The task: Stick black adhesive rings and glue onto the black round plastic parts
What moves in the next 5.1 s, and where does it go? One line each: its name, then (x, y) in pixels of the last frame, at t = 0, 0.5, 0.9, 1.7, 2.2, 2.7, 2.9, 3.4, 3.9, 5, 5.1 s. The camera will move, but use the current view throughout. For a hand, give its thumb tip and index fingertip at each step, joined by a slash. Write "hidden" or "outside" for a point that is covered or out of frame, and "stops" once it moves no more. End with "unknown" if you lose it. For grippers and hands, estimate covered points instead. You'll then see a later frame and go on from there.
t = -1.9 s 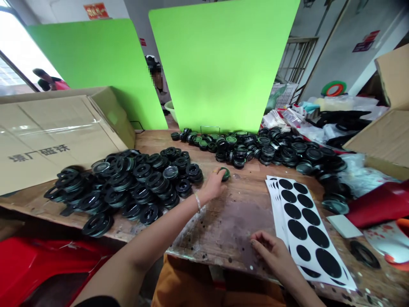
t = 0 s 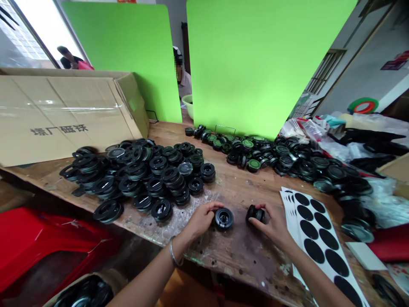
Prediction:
black round plastic part: (224, 218) (240, 236) (239, 238) (239, 242) stops
black round plastic part: (256, 216) (261, 241) (261, 245) stops
black round plastic part: (254, 165) (254, 165) (254, 165) (237, 211) (238, 217) (237, 217) (239, 220) stops
black round plastic part: hidden hidden hidden (243, 160) (242, 160) (257, 207) (259, 222) stops
black round plastic part: hidden hidden hidden hidden hidden hidden (265, 161) (261, 161) (242, 197) (243, 200) (244, 200)
left hand: (216, 214)/(226, 207) (240, 223)/(245, 222) (239, 223)/(245, 227) (230, 216)/(226, 202) (232, 217)/(235, 209) (234, 218)/(236, 208) (234, 217)/(236, 209) (232, 215)/(235, 208) (231, 214)/(232, 205) (246, 201)/(246, 192) (247, 203)/(248, 194)
right hand: (252, 218)/(256, 209) (257, 255)/(257, 233) (257, 177)/(254, 170) (244, 218)/(240, 206) (238, 160)/(246, 158) (260, 201)/(259, 208) (258, 197)/(256, 198) (258, 168)/(261, 159) (248, 191)/(250, 194) (265, 189)/(255, 173) (262, 189)/(253, 176)

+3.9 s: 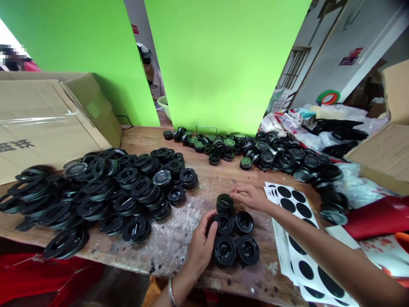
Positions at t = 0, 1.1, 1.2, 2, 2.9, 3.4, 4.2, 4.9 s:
black round plastic part: hidden (242, 180) (242, 180) (245, 206) stops
black round plastic part: (246, 163) (246, 163) (246, 163) (246, 163) (216, 195) (211, 218) (213, 210) (213, 210)
black round plastic part: hidden hidden hidden hidden hidden hidden (192, 239) (208, 229)
left hand: (214, 222)/(216, 212) (230, 205)/(230, 195) (231, 207)/(232, 197) (230, 200)/(232, 201) (224, 200)/(217, 182) (214, 231)/(210, 202) (186, 221)/(189, 213) (211, 238)/(203, 213)
right hand: (231, 194)/(234, 197) (249, 188)/(238, 173) (246, 188)/(236, 176) (249, 186)/(240, 189) (219, 208)/(211, 188) (281, 165)/(280, 154) (195, 260)/(181, 239) (404, 277)/outside

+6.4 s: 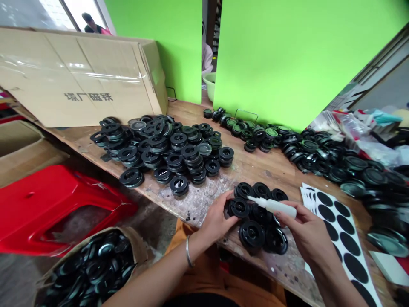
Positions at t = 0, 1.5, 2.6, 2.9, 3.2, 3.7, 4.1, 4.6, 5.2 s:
small white glue bottle: (278, 207) (258, 189) (257, 188) (254, 188) (257, 187) (267, 196) (262, 204) (253, 203) (272, 190)
left hand: (238, 217)/(234, 192) (240, 217)/(234, 191) (239, 217)/(233, 191) (238, 217)/(233, 191) (239, 217)/(234, 191) (239, 217)/(233, 191) (238, 218)/(233, 191) (237, 219)/(233, 191) (228, 210)/(231, 186)
right hand: (276, 213)/(277, 204) (259, 186)/(258, 187) (257, 186)/(257, 188) (253, 185)/(254, 188) (255, 185)/(256, 187) (263, 196)/(266, 198) (259, 204)/(260, 206) (251, 203)/(252, 205) (273, 185)/(274, 188)

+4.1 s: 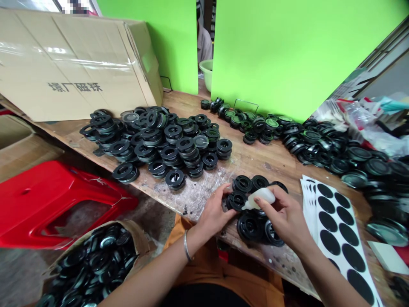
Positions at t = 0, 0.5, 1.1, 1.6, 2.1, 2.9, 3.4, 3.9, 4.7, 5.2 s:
black round plastic part: (242, 184) (242, 184) (242, 184) (242, 184) (242, 184) (240, 183) (239, 182) (238, 180) (238, 176) (238, 176)
small white glue bottle: (261, 198) (252, 197) (272, 183) (265, 169) (262, 167) (251, 173) (277, 174) (289, 173) (286, 177) (279, 174)
left hand: (236, 211)/(231, 185) (235, 213)/(231, 185) (226, 204)/(228, 179) (234, 190)/(243, 167) (239, 192)/(244, 167) (238, 193)/(242, 168) (237, 191)/(237, 166) (258, 190)/(264, 162) (265, 190)/(269, 159) (262, 190)/(267, 157)
right hand: (257, 197)/(259, 200) (249, 197)/(250, 199) (273, 178)/(273, 181) (265, 164)/(267, 168) (259, 165)/(262, 168) (248, 173)/(252, 177) (278, 169)/(278, 172) (290, 168)/(290, 172) (288, 172)/(288, 176) (276, 171)/(278, 174)

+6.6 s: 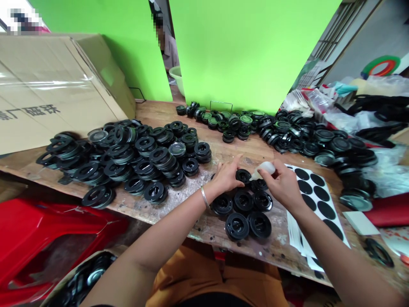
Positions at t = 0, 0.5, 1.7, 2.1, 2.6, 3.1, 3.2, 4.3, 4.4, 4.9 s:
small white glue bottle: (264, 171) (279, 181) (269, 192) (263, 196) (252, 184) (252, 191) (259, 193) (301, 196) (300, 197) (286, 199)
left hand: (244, 186)/(243, 155) (237, 198)/(244, 171) (245, 212)/(247, 177) (243, 211)/(247, 173) (242, 211)/(244, 170) (242, 211)/(244, 169) (243, 212)/(244, 169) (260, 206)/(274, 179) (259, 206)/(274, 178) (260, 207)/(271, 175)
right hand: (260, 169)/(267, 174) (280, 177)/(281, 179) (265, 192)/(270, 194) (259, 196)/(261, 196) (248, 185)/(252, 186) (249, 191)/(253, 193) (255, 192)/(258, 194) (300, 193)/(301, 198) (298, 194)/(301, 199) (282, 199)/(284, 201)

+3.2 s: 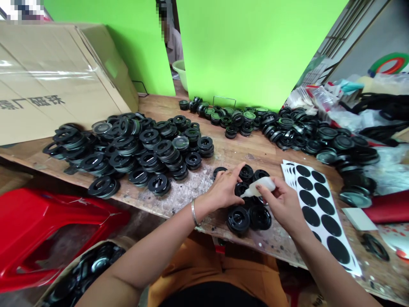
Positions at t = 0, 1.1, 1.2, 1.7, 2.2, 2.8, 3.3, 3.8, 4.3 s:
small white glue bottle: (261, 187) (302, 191) (301, 192) (287, 193) (282, 182) (289, 181) (290, 193) (300, 188) (298, 171)
left hand: (244, 205)/(246, 163) (261, 200)/(276, 174) (260, 200)/(275, 173) (261, 201)/(273, 170) (263, 203)/(273, 169) (264, 205)/(273, 168) (265, 203)/(273, 169) (264, 205)/(274, 170) (259, 181)/(266, 156)
right hand: (256, 186)/(260, 187) (301, 187)/(302, 193) (299, 189)/(302, 193) (283, 192)/(285, 195) (278, 182)/(281, 184) (285, 180)/(289, 185) (287, 191)/(290, 195) (297, 185)/(301, 191) (300, 166)/(300, 170)

